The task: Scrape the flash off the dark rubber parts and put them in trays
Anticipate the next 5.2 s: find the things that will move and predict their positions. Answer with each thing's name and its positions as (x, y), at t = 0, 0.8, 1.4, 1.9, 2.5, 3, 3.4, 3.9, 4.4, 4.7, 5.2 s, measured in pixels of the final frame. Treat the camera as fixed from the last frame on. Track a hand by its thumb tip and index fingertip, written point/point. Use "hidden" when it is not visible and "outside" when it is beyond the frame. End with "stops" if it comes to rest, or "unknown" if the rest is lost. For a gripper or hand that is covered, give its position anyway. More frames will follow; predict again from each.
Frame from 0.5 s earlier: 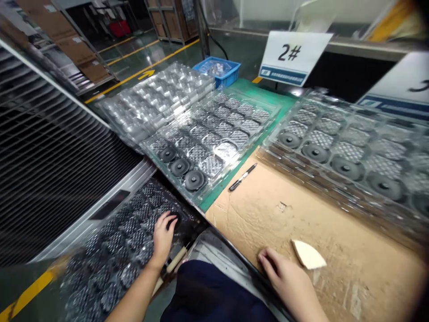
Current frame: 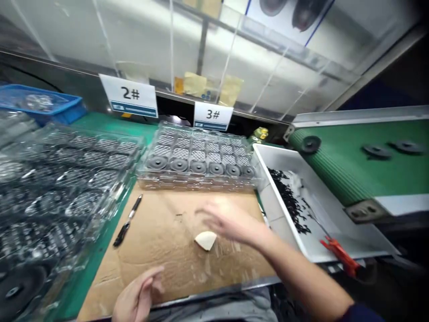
dark rubber disc: (310, 144) (273, 172) (279, 163) (260, 166) (196, 256) (193, 261) (192, 262) (193, 265) (178, 260) (180, 264) (201, 256)
white wedge-shaped scraper: (206, 240) (206, 240) (206, 240) (206, 240) (206, 240) (206, 240) (206, 240) (206, 240) (205, 240) (207, 232) (184, 268)
right hand: (206, 223)/(199, 216) (269, 175)/(271, 172) (273, 161)/(273, 162) (260, 166)/(253, 167) (207, 264)/(194, 261) (204, 270)/(193, 281) (207, 264)/(191, 268) (205, 265)/(193, 293) (210, 253)/(209, 235) (208, 240)/(202, 230) (203, 275)/(186, 260)

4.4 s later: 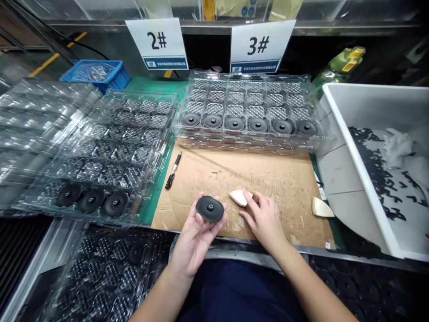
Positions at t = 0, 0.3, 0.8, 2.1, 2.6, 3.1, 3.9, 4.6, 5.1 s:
dark rubber disc: (210, 208) (211, 211) (229, 208) hidden (229, 253) (232, 253) (222, 235) (216, 222) (220, 218)
white wedge-shaped scraper: (239, 198) (242, 191) (219, 217) (221, 270) (240, 214) (240, 208) (215, 215) (229, 216) (227, 251)
left hand: (200, 211)/(201, 194) (195, 210)/(203, 194) (219, 220)/(224, 200) unknown
right hand: (244, 209)/(244, 194) (243, 198)/(237, 188) (235, 227)/(217, 209) (239, 276)/(217, 274) (249, 214)/(240, 202) (243, 216)/(240, 201) (247, 242)/(224, 223) (243, 226)/(225, 210) (243, 262)/(225, 241)

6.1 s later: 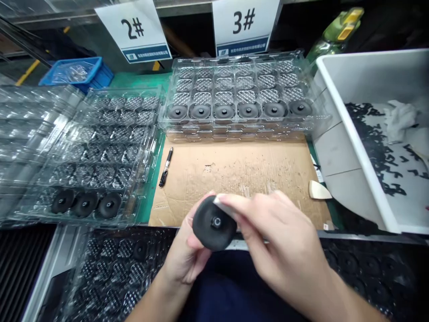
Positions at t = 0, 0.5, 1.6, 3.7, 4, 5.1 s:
dark rubber disc: (213, 222) (214, 236) (206, 215) (212, 230) (208, 233) (211, 228)
white wedge-shaped scraper: (227, 205) (186, 215) (193, 230) (215, 197) (226, 209) (206, 193)
right hand: (235, 223)/(215, 208) (216, 221)/(192, 211) (214, 239)/(193, 223) (237, 203)/(216, 195) (240, 211)/(230, 203) (233, 205)/(210, 196)

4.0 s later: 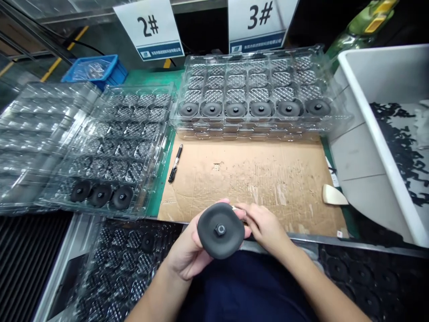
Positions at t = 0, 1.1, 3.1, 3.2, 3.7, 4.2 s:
dark rubber disc: (221, 231) (223, 226) (220, 223) (219, 224) (218, 217) (211, 216)
white wedge-shaped scraper: (235, 208) (221, 191) (228, 186) (236, 183) (253, 192) (210, 201)
left hand: (219, 240)/(227, 204) (224, 235)/(222, 196) (205, 230)/(226, 196) (201, 231)/(224, 196) (196, 224)/(223, 194) (199, 222)/(215, 197)
right hand: (250, 211)/(239, 203) (248, 205)/(225, 194) (246, 190)/(225, 181) (249, 190)/(231, 179) (258, 203)/(245, 186) (229, 226)/(206, 205)

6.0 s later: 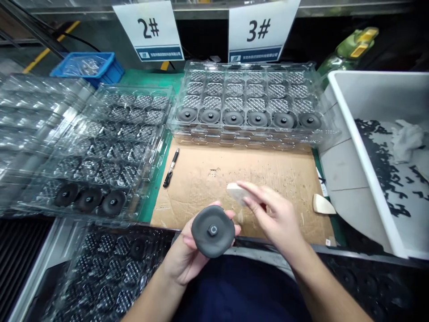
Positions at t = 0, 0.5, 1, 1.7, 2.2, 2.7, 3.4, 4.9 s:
dark rubber disc: (213, 231) (215, 232) (211, 225) (209, 214) (206, 232) (212, 247) (200, 227) (220, 250)
white wedge-shaped scraper: (238, 191) (251, 199) (199, 205) (196, 231) (228, 233) (189, 233) (227, 195) (227, 195)
left hand: (192, 236)/(218, 204) (197, 239)/(222, 209) (193, 234)/(209, 207) (196, 233)/(205, 203) (191, 248)/(206, 208) (199, 251)/(220, 226) (174, 218)/(206, 197) (233, 273)/(231, 238)
right hand: (247, 200)/(237, 184) (258, 209)/(245, 187) (222, 213)/(198, 210) (215, 251)/(192, 230) (238, 242)/(218, 226) (223, 243)/(194, 238) (238, 208)/(229, 202) (237, 236)/(233, 227)

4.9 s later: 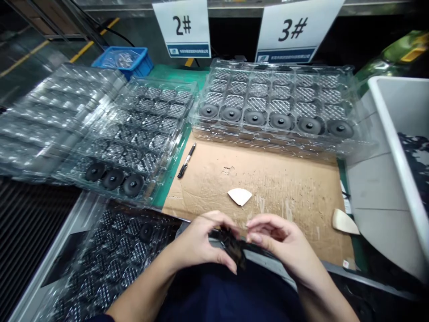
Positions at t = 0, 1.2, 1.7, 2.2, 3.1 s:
dark rubber disc: (231, 246) (131, 185) stops
dark rubber disc: hidden outside outside (325, 237) outside
right hand: (250, 236)/(246, 227) (281, 205)/(273, 195) outside (300, 244)/(299, 199) outside/(244, 264)

